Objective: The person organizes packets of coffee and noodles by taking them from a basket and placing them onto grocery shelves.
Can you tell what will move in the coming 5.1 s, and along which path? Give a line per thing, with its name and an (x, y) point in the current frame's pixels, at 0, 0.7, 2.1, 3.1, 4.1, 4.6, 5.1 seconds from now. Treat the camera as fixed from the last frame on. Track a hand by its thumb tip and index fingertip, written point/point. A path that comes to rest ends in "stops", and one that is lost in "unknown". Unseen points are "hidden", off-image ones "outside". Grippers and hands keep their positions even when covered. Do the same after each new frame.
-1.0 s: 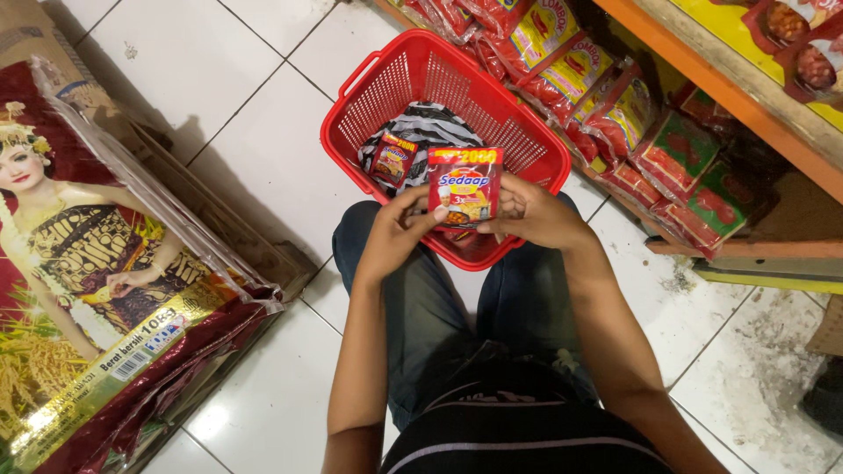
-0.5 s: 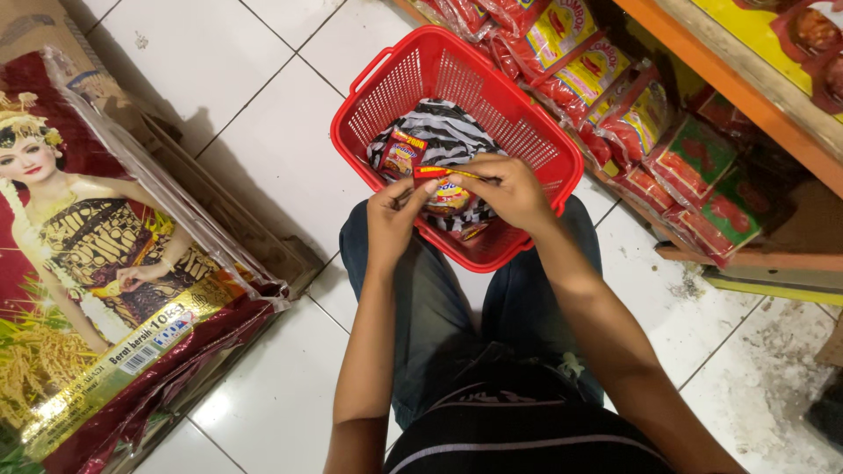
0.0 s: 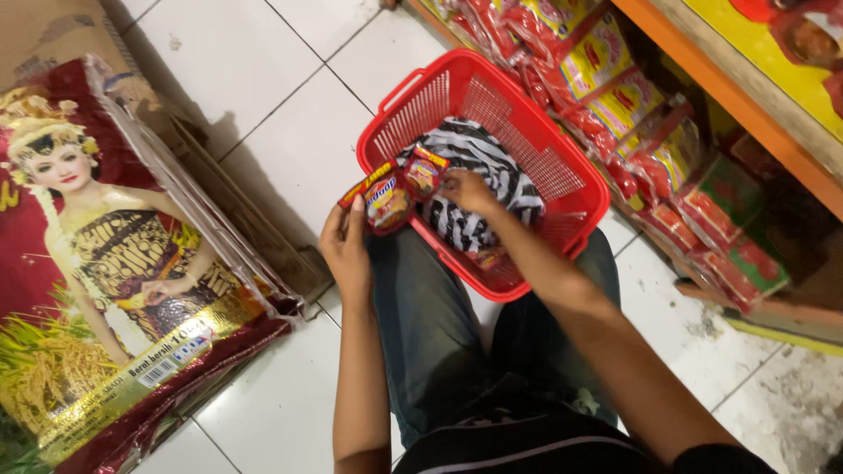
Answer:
red Sedaap sauce pouch: (382, 200) (380, 207) (795, 301) (781, 272) outside hidden hidden
red Sedaap sauce pouch: (423, 172) (446, 156) outside outside hidden hidden hidden
red Sedaap sauce pouch: (491, 258) (491, 258) (491, 258) (491, 258) (491, 258) (491, 258) (490, 241)
left hand: (357, 204)/(361, 194) (348, 204)/(357, 196) (778, 259)/(768, 266) (764, 234)/(742, 246) (711, 232)/(724, 224) (480, 211)/(484, 200) (472, 213)/(475, 198)
right hand: (435, 192)/(437, 178) (457, 158)/(449, 151) outside outside outside (627, 208)/(636, 187) (497, 231)/(500, 225)

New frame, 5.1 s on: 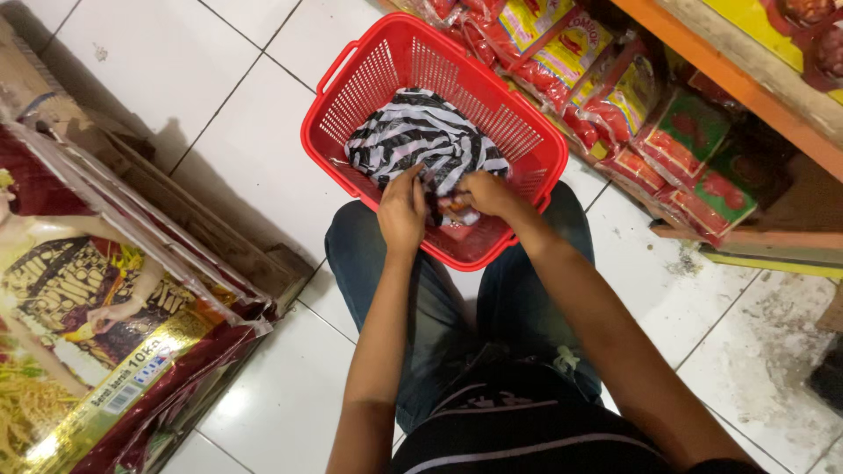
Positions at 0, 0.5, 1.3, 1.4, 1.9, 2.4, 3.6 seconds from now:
red Sedaap sauce pouch: (454, 209) (462, 170) (632, 198) (663, 186) outside outside outside
left hand: (417, 179)/(418, 164) (419, 168)/(413, 152) (613, 210)/(614, 183) (643, 196)/(639, 172) (668, 190)/(676, 142) (615, 190)/(617, 159) (576, 203)/(582, 185)
right hand: (459, 198)/(461, 192) (484, 152)/(476, 154) (696, 193)/(671, 173) (710, 192)/(675, 185) outside outside (821, 171)/outside

